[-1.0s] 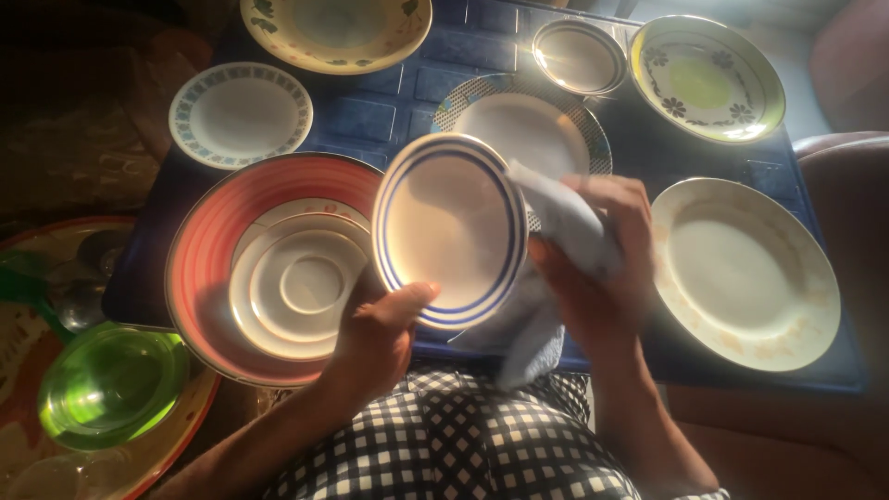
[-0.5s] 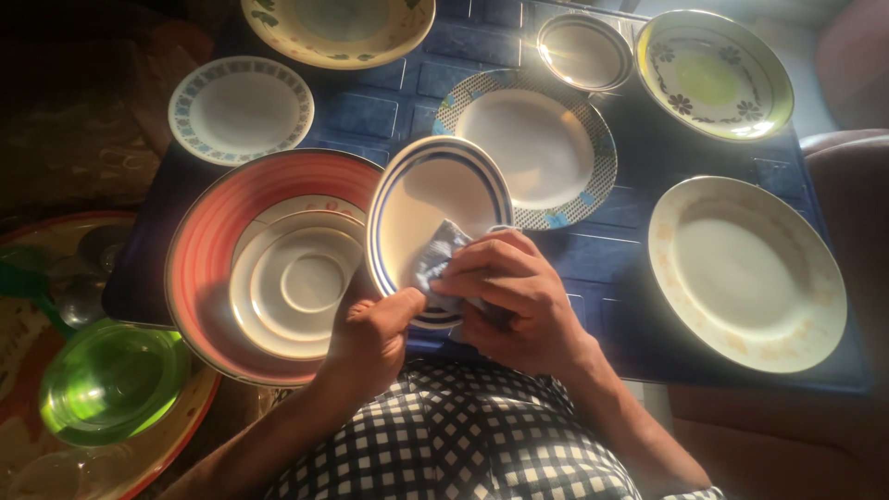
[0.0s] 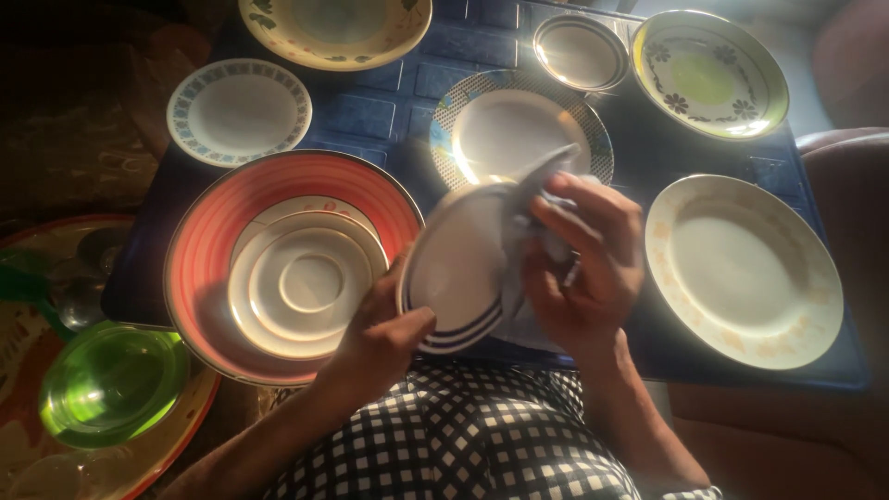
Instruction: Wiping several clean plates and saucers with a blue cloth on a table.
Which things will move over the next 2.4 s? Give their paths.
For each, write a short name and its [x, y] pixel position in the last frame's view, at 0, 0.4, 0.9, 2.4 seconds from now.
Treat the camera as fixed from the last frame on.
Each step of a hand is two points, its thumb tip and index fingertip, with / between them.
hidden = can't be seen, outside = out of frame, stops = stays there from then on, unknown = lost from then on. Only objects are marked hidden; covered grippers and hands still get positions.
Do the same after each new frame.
white saucer with blue rim stripes: [461, 267] [448, 246] [394, 207] [396, 211]
light blue cloth: [535, 236] [515, 270] [473, 304] [448, 310]
left hand: [417, 324]/[437, 279] [414, 308]/[432, 250] [390, 289]/[391, 277] [387, 305]/[394, 295]
right hand: [523, 245]/[531, 203] [519, 228]/[529, 190] [476, 255]/[473, 226] [452, 291]/[426, 284]

